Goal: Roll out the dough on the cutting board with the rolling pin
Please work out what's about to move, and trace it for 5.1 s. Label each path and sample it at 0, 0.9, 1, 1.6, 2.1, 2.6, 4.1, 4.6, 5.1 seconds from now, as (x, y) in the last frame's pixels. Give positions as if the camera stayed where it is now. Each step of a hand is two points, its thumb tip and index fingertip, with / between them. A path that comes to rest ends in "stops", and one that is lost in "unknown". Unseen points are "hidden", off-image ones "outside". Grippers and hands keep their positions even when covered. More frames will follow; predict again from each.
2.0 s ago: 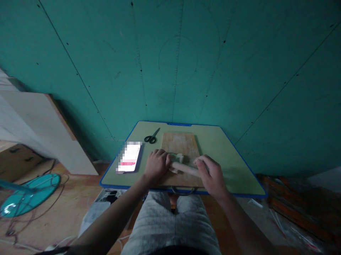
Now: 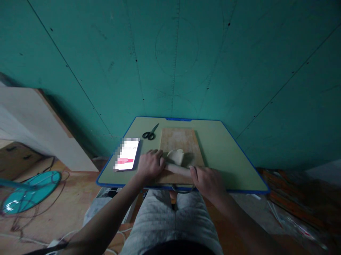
wooden rolling pin: (178, 170) (181, 165) (181, 161) (177, 162) (178, 157) (180, 150) (177, 162) (177, 154) (176, 147)
left hand: (162, 157)/(161, 159) (165, 153)/(161, 158) (164, 149)/(159, 155) (162, 149)/(160, 153) (165, 143)/(161, 148) (164, 134)/(161, 134) (167, 162)/(163, 160) (171, 141)/(164, 143) (168, 132)/(163, 138)
right hand: (191, 168)/(194, 174) (193, 156)/(195, 164) (193, 155)/(195, 162) (190, 155)/(192, 161) (188, 148)/(191, 153) (193, 138)/(193, 142) (185, 164)/(188, 164) (187, 147)/(188, 149) (187, 137)/(188, 137)

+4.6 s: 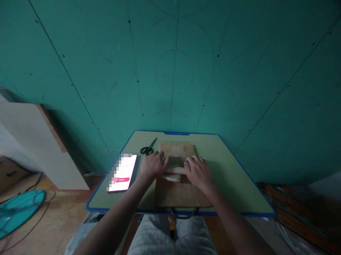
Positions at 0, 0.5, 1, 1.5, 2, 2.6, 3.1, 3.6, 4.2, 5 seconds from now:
wooden rolling pin: (176, 170) (175, 162) (175, 165) (172, 176) (171, 179) (177, 183) (176, 185) (177, 179) (177, 170) (175, 191)
left hand: (170, 156)/(163, 158) (166, 147)/(162, 153) (164, 151)/(160, 155) (160, 170)/(157, 175) (161, 185)/(158, 187) (166, 182)/(164, 185) (161, 175)/(157, 186) (162, 168)/(159, 171) (163, 159)/(160, 163) (160, 187)/(159, 191)
right hand: (186, 162)/(187, 164) (186, 152)/(187, 152) (185, 160)/(187, 159) (181, 181)/(182, 170) (180, 178)/(180, 173) (187, 184)/(190, 184) (189, 180)/(191, 186) (192, 172)/(192, 176) (187, 162)/(189, 167) (188, 185)/(190, 189)

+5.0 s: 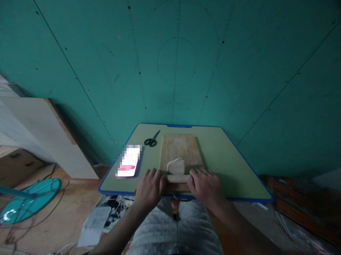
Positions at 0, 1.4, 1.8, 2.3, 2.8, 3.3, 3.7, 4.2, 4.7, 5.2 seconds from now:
wooden rolling pin: (177, 179) (211, 173) (210, 170) (176, 143) (160, 145) (167, 144) (163, 147) (179, 158) (178, 172) (177, 165)
left hand: (163, 175)/(163, 179) (210, 165)/(197, 167) (199, 159)/(193, 167) (176, 146)/(177, 151) (164, 145)/(167, 156) (167, 146)/(169, 157) (163, 148)/(167, 160) (161, 153)/(160, 165) (160, 162)/(157, 168) (162, 153)/(157, 158)
right hand: (190, 174)/(192, 178) (220, 162)/(224, 170) (217, 158)/(223, 167) (171, 107)/(175, 120) (135, 103)/(147, 119) (150, 98)/(160, 115) (146, 101)/(157, 117) (197, 131)/(198, 138) (191, 156)/(189, 159) (189, 154)/(187, 157)

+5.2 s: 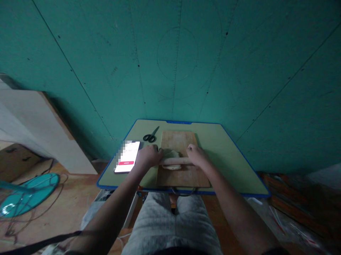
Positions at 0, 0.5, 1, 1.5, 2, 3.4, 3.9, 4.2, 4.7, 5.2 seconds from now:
wooden rolling pin: (176, 161) (175, 154) (174, 152) (174, 152) (175, 153) (174, 169) (175, 177) (175, 178) (175, 170) (175, 161)
left hand: (161, 149)/(156, 154) (160, 136)/(157, 140) (160, 135)/(157, 137) (160, 132)/(157, 134) (159, 136)/(158, 139) (163, 163)/(158, 167) (163, 179)/(159, 166) (165, 181)/(160, 166) (166, 167)/(160, 157) (168, 151)/(161, 150)
right hand: (188, 150)/(186, 153) (187, 140)/(188, 141) (186, 136)/(186, 137) (183, 133)/(185, 135) (184, 135)/(184, 137) (185, 164)/(187, 169) (185, 183)/(186, 170) (182, 185)/(186, 171) (183, 167)/(183, 160) (182, 154)/(180, 154)

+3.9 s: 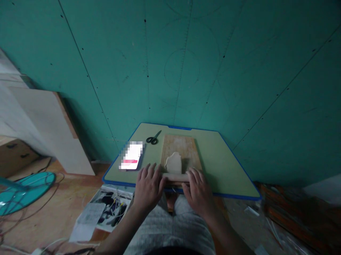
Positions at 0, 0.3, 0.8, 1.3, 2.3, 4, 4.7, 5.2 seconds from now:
wooden rolling pin: (175, 177) (175, 178) (175, 171) (175, 162) (175, 154) (175, 158) (174, 159) (174, 161)
left hand: (164, 178)/(161, 166) (166, 181)/(161, 166) (167, 167)/(162, 159) (169, 153)/(163, 152) (166, 135)/(162, 140) (165, 148)/(161, 147) (164, 153)/(159, 158) (163, 155)/(161, 160)
right hand: (184, 183)/(185, 172) (182, 185)/(185, 172) (183, 168)/(183, 162) (182, 157)/(180, 157) (185, 138)/(184, 142) unknown

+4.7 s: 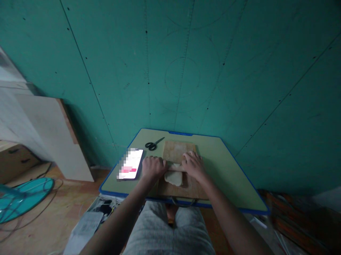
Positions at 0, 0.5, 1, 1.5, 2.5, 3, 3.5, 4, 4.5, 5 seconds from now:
wooden rolling pin: (174, 166) (174, 169) (174, 172) (174, 176) (173, 185) (175, 175) (175, 167) (175, 170) (173, 170) (175, 171)
left hand: (163, 160)/(159, 166) (163, 163)/(161, 168) (163, 170)/(161, 171) (163, 176)/(161, 175) (163, 189)/(161, 175) (171, 175)/(164, 160) (171, 159)/(166, 157) (171, 166)/(165, 166) (176, 184)/(168, 167) (174, 187)/(165, 171)
right hand: (184, 160)/(183, 157) (185, 164)/(183, 160) (184, 168)/(183, 168) (184, 178)/(184, 169) (178, 202)/(184, 181) (180, 180)/(185, 165) (183, 160)/(183, 159) (181, 168)/(177, 162) (175, 164)/(176, 163) (178, 187)/(178, 164)

